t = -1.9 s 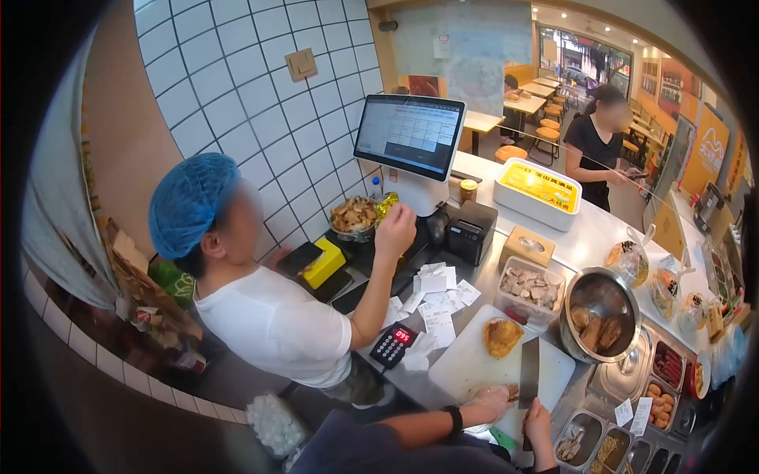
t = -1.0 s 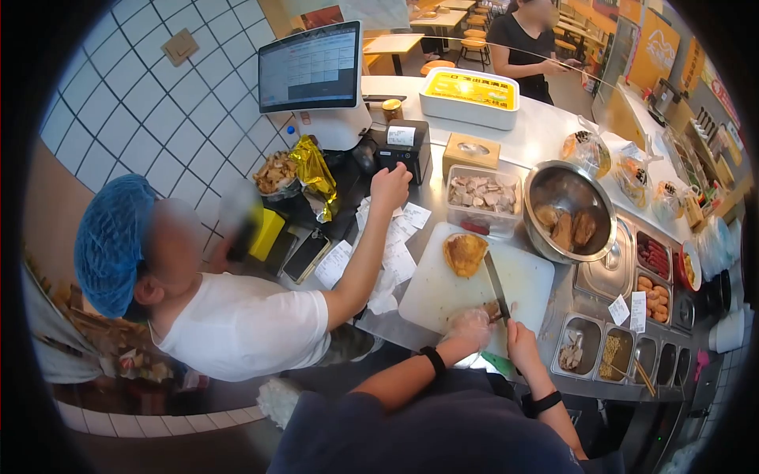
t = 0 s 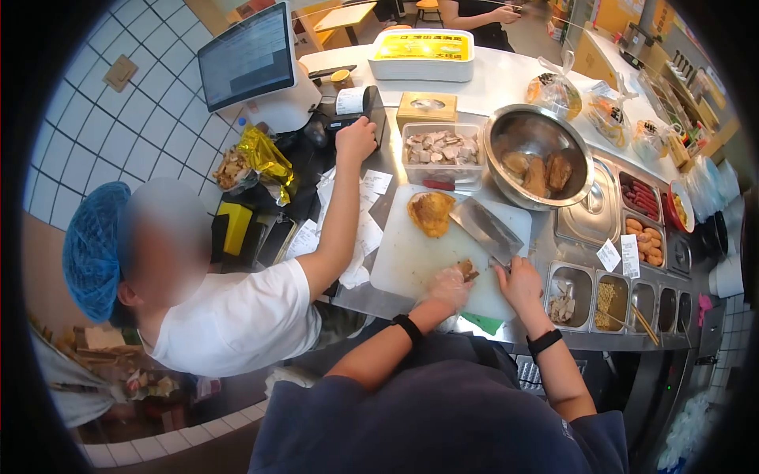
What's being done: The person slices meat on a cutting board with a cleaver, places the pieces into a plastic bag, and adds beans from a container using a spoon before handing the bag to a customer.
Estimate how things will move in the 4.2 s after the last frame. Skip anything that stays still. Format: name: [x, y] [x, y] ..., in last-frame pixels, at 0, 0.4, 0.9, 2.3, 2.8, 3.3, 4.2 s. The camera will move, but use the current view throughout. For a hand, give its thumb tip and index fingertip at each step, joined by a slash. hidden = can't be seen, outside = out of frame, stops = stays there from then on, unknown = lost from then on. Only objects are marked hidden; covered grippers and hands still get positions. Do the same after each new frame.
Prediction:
steel cleaver: [489, 231] [493, 235] [493, 235] [493, 235] [491, 235] [467, 235] [444, 224]
long white paper receipt: [350, 101] [350, 101] [350, 101] [350, 101] [350, 101] [350, 101] [313, 232]
right hand: [498, 270]/[515, 266] [523, 312]/[524, 270] [386, 417]/[365, 384] [530, 270]/[540, 249] [520, 293]/[533, 280] [479, 264]/[486, 247] [325, 240]/[327, 227]

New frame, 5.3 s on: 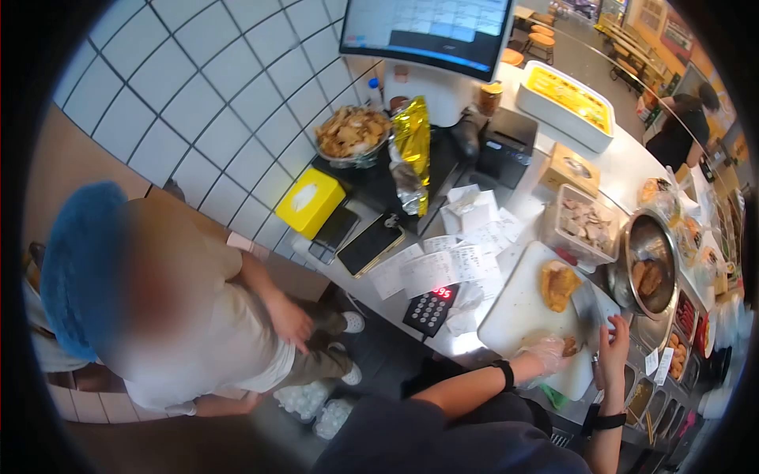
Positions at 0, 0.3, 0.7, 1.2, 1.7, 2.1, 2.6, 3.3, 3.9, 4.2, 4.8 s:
steel cleaver: [587, 309] [597, 322] [603, 325] [616, 351] [609, 354] [598, 331] [601, 325] [609, 335] [607, 364] [594, 333] [608, 326]
left hand: [568, 358]/[557, 352] [572, 363]/[556, 354] [561, 362]/[556, 348] [564, 364]/[564, 349] [570, 361]/[564, 351] [567, 359]/[562, 346] [568, 359]/[562, 348] [563, 338]/[554, 323] [563, 361]/[566, 341] [558, 355]/[557, 340] [557, 360]/[562, 340]
right hand: [602, 327]/[610, 316] [598, 374]/[612, 368] [594, 374]/[606, 368] [612, 386]/[609, 392] [605, 393]/[599, 398] [593, 368]/[588, 374] [599, 360]/[591, 368] [604, 365]/[594, 371] [603, 404]/[596, 411] [590, 371]/[583, 377] [605, 360]/[595, 365]

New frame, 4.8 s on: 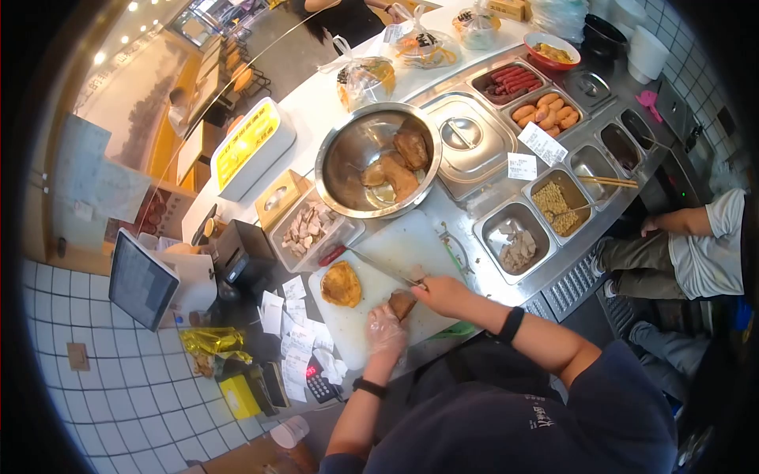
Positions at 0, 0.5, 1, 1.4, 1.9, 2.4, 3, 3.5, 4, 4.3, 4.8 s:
steel cleaver: [384, 268] [384, 271] [383, 281] [430, 255] [429, 264] [398, 292] [394, 302] [396, 292] [390, 276] [397, 283] [398, 290]
dark brown chunk of braised meat: [401, 305] [402, 305] [399, 306] [405, 304] [390, 319] [404, 310] [400, 318] [407, 310] [404, 305] [387, 302] [404, 311]
left hand: [405, 320]/[387, 308] [405, 320]/[387, 306] [404, 320]/[388, 305] [415, 312]/[394, 286] [397, 330]/[382, 311] [412, 321]/[395, 309] [410, 318]/[401, 308] [413, 316]/[405, 310] [402, 312]/[395, 306] [393, 307]/[378, 297] [399, 309]/[381, 309]
right hand: [414, 291]/[426, 292] [414, 293]/[426, 296] [411, 304]/[425, 307] [458, 280]/[470, 286] [462, 293]/[477, 294] [442, 317]/[458, 316] [426, 328]/[444, 324] [433, 313]/[450, 313] [422, 293]/[436, 299] [435, 306]/[449, 308] [442, 317]/[459, 318]

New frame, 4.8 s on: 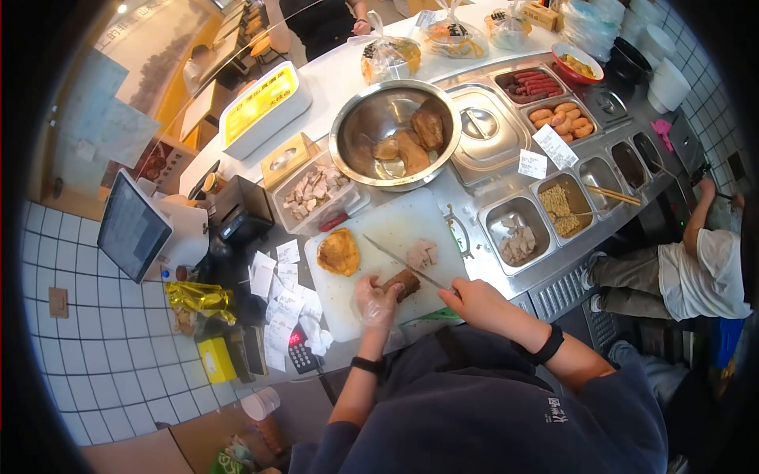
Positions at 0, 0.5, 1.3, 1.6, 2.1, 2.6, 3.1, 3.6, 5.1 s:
steel cleaver: [402, 261] [401, 266] [392, 268] [399, 245] [434, 238] [398, 267] [387, 254] [384, 252] [443, 225]
left hand: [396, 283]/[378, 280] [402, 284]/[381, 284] [402, 282]/[383, 286] [404, 286]/[381, 281] [408, 297]/[390, 278] [393, 286]/[378, 285] stops
right hand: [443, 293]/[458, 297] [434, 294]/[450, 296] [420, 295]/[433, 296] [433, 269]/[445, 275] [464, 270]/[477, 275] [441, 297]/[455, 301] [418, 277]/[431, 281] [416, 277]/[428, 282] [469, 264]/[481, 271]

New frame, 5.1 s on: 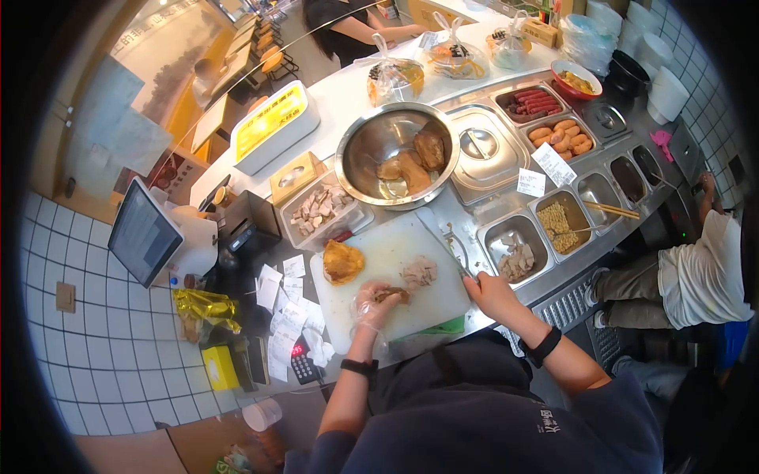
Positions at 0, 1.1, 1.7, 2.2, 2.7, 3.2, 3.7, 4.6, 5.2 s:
steel cleaver: [441, 243] [383, 270] [383, 271] [385, 274] [397, 283] [402, 293] [396, 272] [412, 265] [392, 290]
left hand: [396, 299]/[386, 289] [394, 298]/[379, 296] [391, 299]/[377, 300] [392, 297]/[380, 298] [389, 311]/[381, 308] [388, 299]/[381, 310] [388, 301]/[383, 307] [405, 309]/[387, 312] [395, 300]/[386, 305]
right hand: [465, 280]/[478, 287] [414, 299]/[427, 305] [411, 299]/[424, 306] [413, 301]/[424, 305] [432, 304]/[442, 307] [441, 318]/[456, 323] [431, 297]/[443, 302] [447, 292]/[461, 305] [420, 319]/[435, 318]

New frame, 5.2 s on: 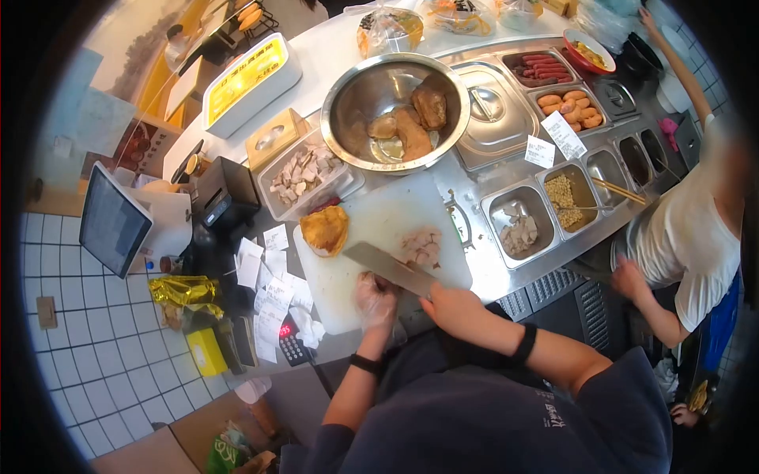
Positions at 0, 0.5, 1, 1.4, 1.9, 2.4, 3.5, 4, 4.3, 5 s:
steel cleaver: [390, 269] [394, 266] [405, 236] [377, 243] [379, 243] [373, 246] [469, 222] [468, 224] [462, 229] [351, 235]
dark brown chunk of braised meat: [384, 283] [386, 275] [395, 273] [346, 289] [346, 293] [347, 295] [341, 299] [341, 299] [341, 299] hidden
small pile of meat slices: [421, 248] [421, 248] [421, 248] [421, 248] [421, 248] [421, 248] [422, 248] [423, 248] [423, 248] [316, 239]
left hand: [392, 278]/[384, 284] [398, 278]/[381, 281] [403, 279]/[386, 276] [354, 291]/[339, 292] [353, 294]/[340, 292] [354, 299]/[341, 298] [420, 255]/[392, 235] [428, 234]/[402, 219] [415, 240]/[394, 223] [327, 212]/[310, 193]
right hand: [423, 303]/[438, 301] [427, 294]/[441, 294] [443, 267]/[455, 278] [418, 276]/[430, 279] [412, 266]/[429, 267] [411, 269]/[427, 268] [497, 250]/[495, 272] [496, 251]/[493, 272] [491, 258]/[488, 278] [373, 259]/[375, 281]

